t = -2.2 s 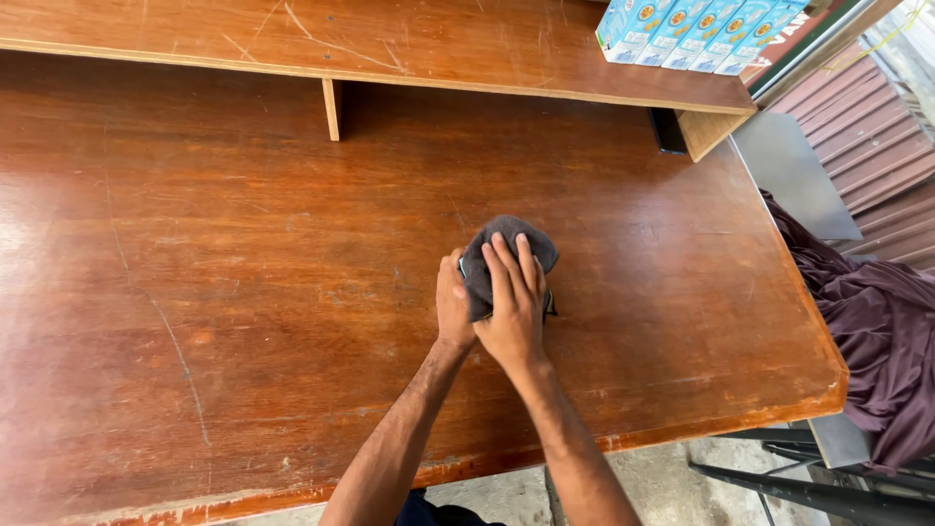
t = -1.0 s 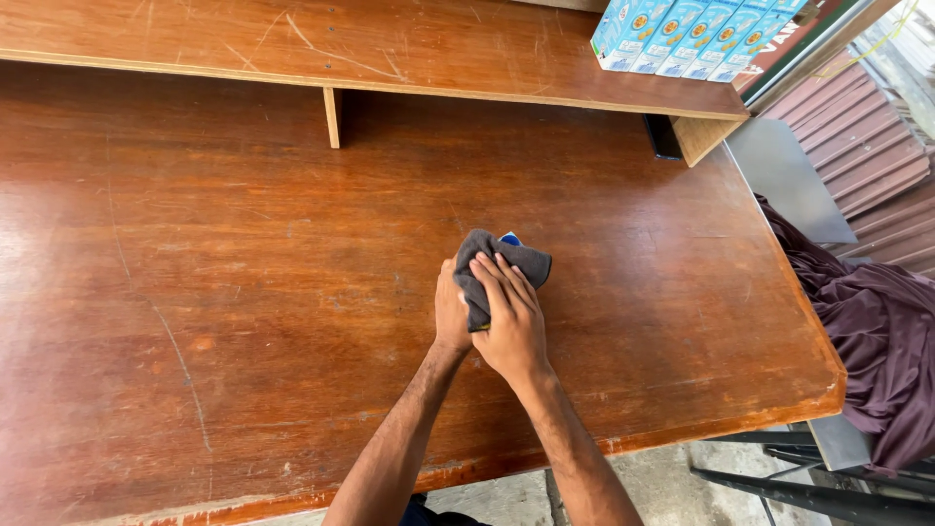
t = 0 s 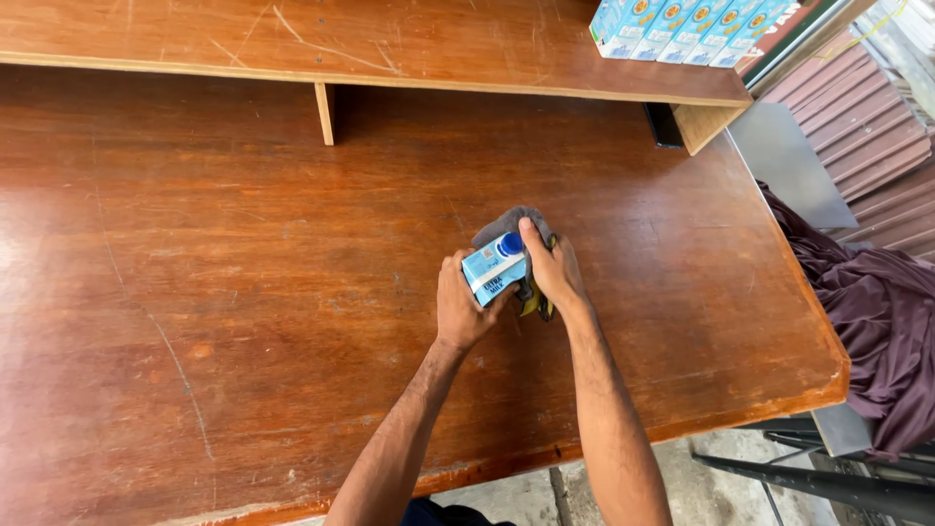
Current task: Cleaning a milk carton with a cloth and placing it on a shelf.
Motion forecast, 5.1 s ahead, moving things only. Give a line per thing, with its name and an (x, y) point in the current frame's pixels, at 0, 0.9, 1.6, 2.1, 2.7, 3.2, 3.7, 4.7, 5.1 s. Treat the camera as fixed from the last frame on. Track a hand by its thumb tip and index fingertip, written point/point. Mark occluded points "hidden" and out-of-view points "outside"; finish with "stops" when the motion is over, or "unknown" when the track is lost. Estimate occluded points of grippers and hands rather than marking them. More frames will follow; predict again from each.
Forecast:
light blue milk carton: (495, 270) hidden (485, 280) (489, 273) (493, 279) (489, 305) (495, 293) (473, 279) (423, 265)
gray and yellow cloth: (529, 251) (508, 259) (506, 268) (512, 250) (525, 288) (514, 270) (536, 258) (518, 264) (464, 251)
left hand: (517, 285)/(473, 248) (495, 276)/(482, 255) (506, 292)/(475, 249) (502, 290)/(474, 250) (508, 303)/(473, 260) (490, 263)/(470, 220) (504, 238)/(499, 238) (468, 261)/(453, 252) (427, 265)/(408, 245)
right hand: (511, 221)/(521, 236) (460, 291)/(476, 258) (469, 227)/(481, 241) (483, 217)/(491, 232) (516, 291)/(529, 273) (499, 273)/(495, 240) (534, 249)/(518, 232) (500, 275)/(506, 243) (450, 252)/(456, 222)

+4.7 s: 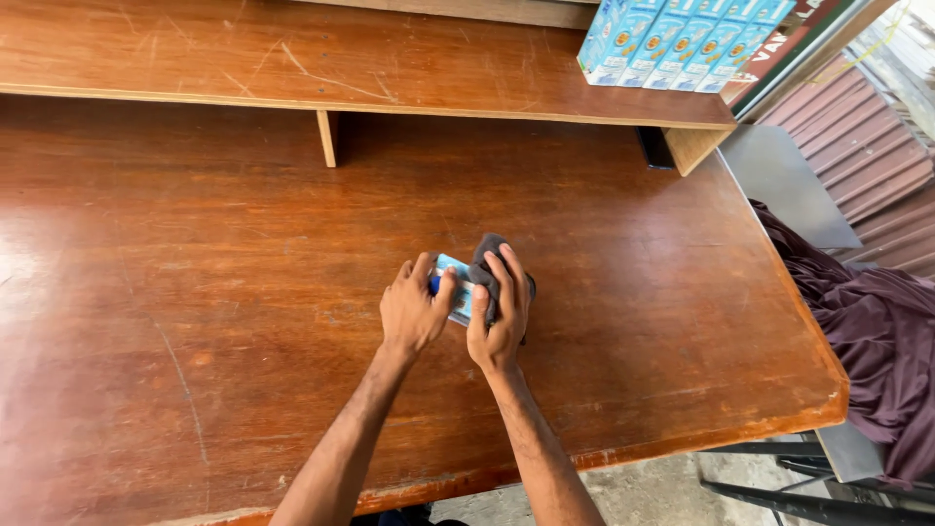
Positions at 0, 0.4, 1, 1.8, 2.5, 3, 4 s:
light blue milk carton: (457, 289) (409, 276) (415, 273) (403, 272) (404, 261) (428, 323) (425, 291)
gray and yellow cloth: (495, 273) (448, 263) (465, 276) (441, 272) (451, 269) (379, 267) (457, 331)
left hand: (451, 272)/(439, 264) (412, 276)/(397, 257) (413, 291)/(396, 243) (403, 295)/(387, 255) (386, 258)/(381, 237) (403, 244)/(394, 256) (429, 260)/(440, 247)
right hand: (478, 284)/(484, 253) (435, 264)/(441, 235) (454, 263)/(467, 251) (420, 237)/(429, 240) (447, 253)/(476, 258) (370, 258)/(385, 228) (466, 290)/(479, 299)

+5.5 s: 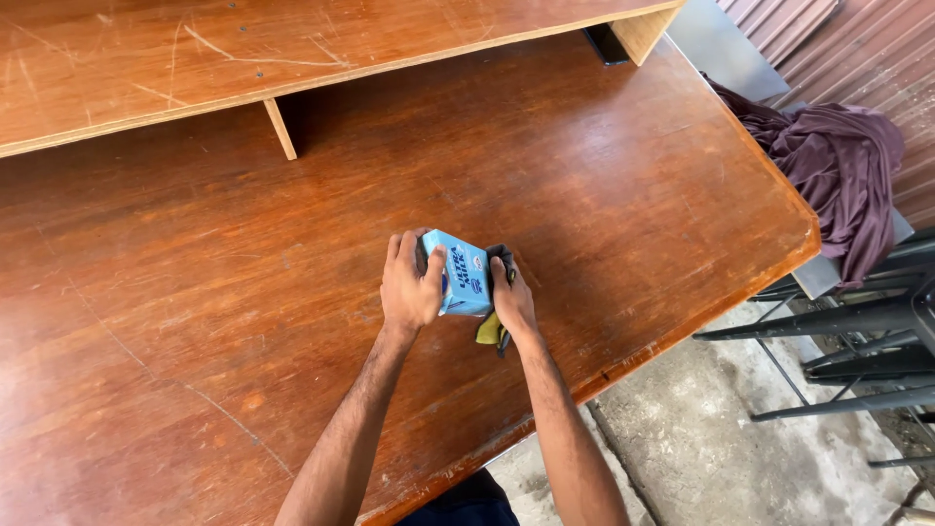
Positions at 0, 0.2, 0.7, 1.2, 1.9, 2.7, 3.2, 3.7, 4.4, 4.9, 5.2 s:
light blue milk carton: (459, 275) (470, 273) (468, 279) (436, 264) (494, 261) (447, 229) (441, 228) (450, 220) (473, 227) (483, 221) (470, 231)
gray and yellow cloth: (498, 294) (496, 306) (482, 268) (472, 265) (499, 298) (478, 232) (474, 222) (465, 240) (503, 253) (530, 225) (492, 226)
left hand: (441, 248)/(431, 235) (457, 244)/(446, 232) (470, 220)/(451, 219) (404, 222)/(403, 226) (495, 221)/(479, 215) (454, 224)/(431, 212) (442, 213)/(420, 222) (452, 216)/(427, 224) (463, 208)/(437, 217) (464, 196)/(444, 206) (463, 196)/(444, 206)
right hand: (492, 256)/(495, 258) (497, 277)/(502, 276) (481, 228)/(481, 240) (454, 226)/(457, 237) (508, 283)/(521, 271) (480, 209)/(474, 196) (472, 219)/(472, 201) (463, 238)/(463, 222) (514, 213)/(519, 214) (551, 198)/(539, 190) (483, 191)/(468, 180)

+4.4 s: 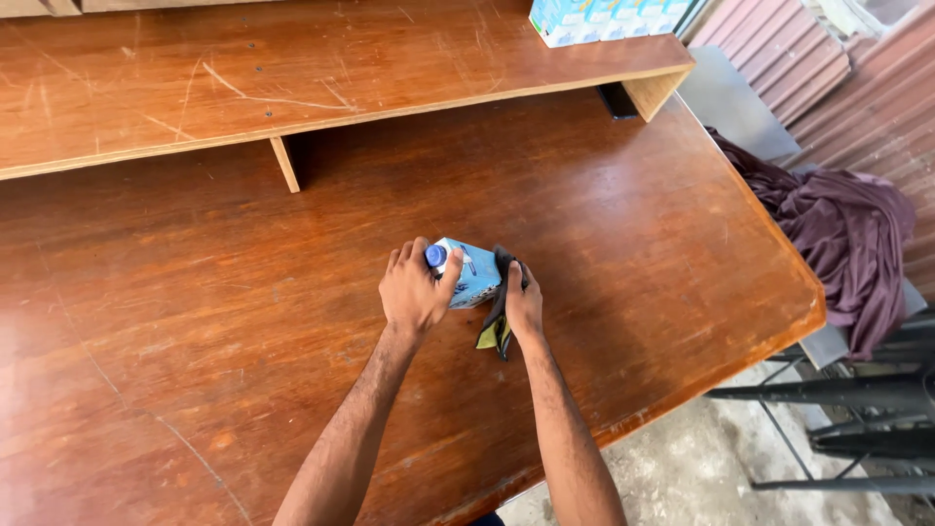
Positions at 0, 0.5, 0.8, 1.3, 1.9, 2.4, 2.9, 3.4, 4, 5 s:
light blue milk carton: (467, 275) (479, 270) (464, 278) (454, 277) (475, 276) (488, 260) (522, 267) (528, 264) (529, 250) (531, 242)
gray and yellow cloth: (500, 300) (525, 278) (485, 277) (485, 277) (505, 298) (534, 257) (542, 239) (547, 229) (558, 232) (518, 313)
left hand: (458, 256)/(432, 261) (460, 244)/(441, 250) (459, 243)/(441, 250) (443, 256)/(419, 266) (467, 255)/(433, 262) (496, 273)/(463, 238) (510, 265)/(503, 214) (516, 264)/(499, 213) (527, 265)/(503, 211) (545, 260)/(503, 218)
right hand: (513, 261)/(520, 261) (547, 253)/(538, 243) (477, 242)/(464, 229) (470, 240)/(466, 242) (510, 251)/(504, 256) (530, 223)/(519, 198) (526, 219)/(545, 217) (509, 202)/(534, 203) (570, 190)/(538, 177) (538, 262)/(530, 261)

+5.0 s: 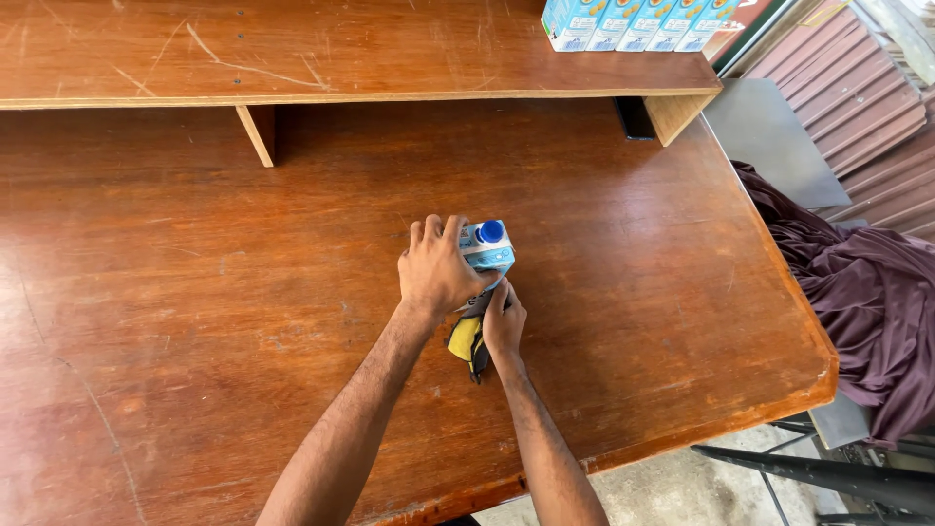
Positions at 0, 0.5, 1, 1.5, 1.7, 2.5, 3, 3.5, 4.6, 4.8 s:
light blue milk carton: (486, 254) (482, 267) (478, 266) (484, 265) (487, 261) (484, 263) (401, 293) (387, 275) (429, 260) (447, 250)
gray and yellow cloth: (473, 329) (532, 310) (491, 307) (516, 288) (526, 285) (510, 302) (422, 286) (418, 291) (440, 315) (444, 341)
left hand: (497, 276)/(461, 224) (480, 283)/(459, 233) (458, 305)/(460, 244) (482, 297)/(461, 248) (486, 297)/(461, 251) (480, 307)/(457, 260) (412, 232)/(411, 203) (365, 233)/(361, 220) (425, 252)/(413, 224) (444, 256)/(435, 224)
right hand: (500, 278)/(498, 275) (557, 273)/(548, 263) (468, 299)/(466, 281) (501, 267)/(512, 261) (516, 258)/(522, 250) (503, 262)/(507, 253) (431, 239)/(432, 213) (414, 280)/(422, 249) (449, 245)/(444, 225) (456, 265)/(449, 248)

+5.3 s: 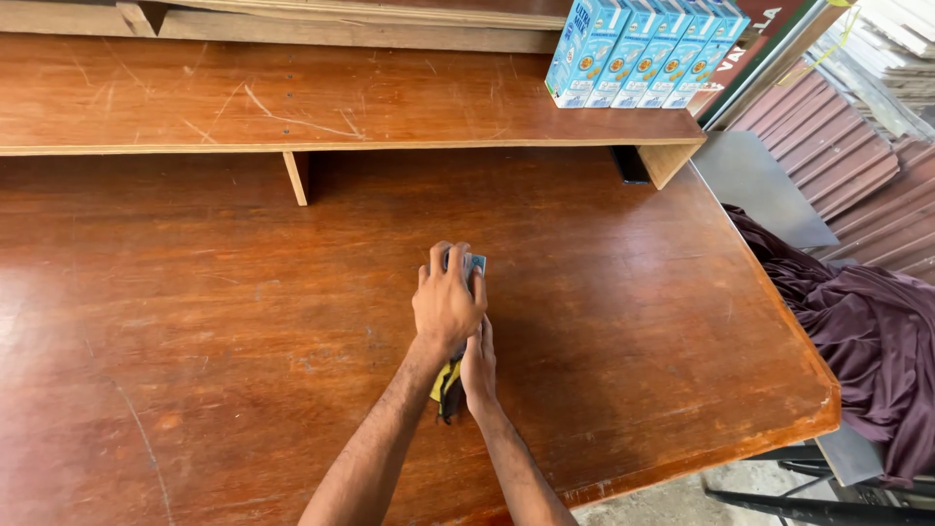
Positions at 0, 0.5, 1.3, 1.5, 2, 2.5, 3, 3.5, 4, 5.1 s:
light blue milk carton: (475, 270) (430, 300) (367, 324) (367, 325) (432, 325) (404, 337) (419, 315) (412, 307) (401, 311) (401, 304)
gray and yellow cloth: (451, 380) (445, 316) (430, 303) (430, 303) (367, 317) (441, 287) (436, 318) (470, 305) (477, 287) (426, 279)
left hand: (477, 275)/(467, 252) (445, 265)/(433, 253) (358, 321)/(329, 310) (341, 321)/(323, 316) (367, 322)/(360, 330) (381, 331)/(372, 349) (379, 325)/(369, 345) (373, 321)/(358, 319) (359, 322)/(345, 291) (410, 344)/(394, 276)
right hand: (475, 316)/(479, 304) (461, 274)/(459, 253) (422, 283)/(439, 272) (420, 287)/(440, 274) (345, 334)/(359, 304) (436, 289)/(454, 273) (408, 330)/(449, 325) (449, 295)/(487, 295) (471, 271)/(466, 280) (420, 280)/(419, 267)

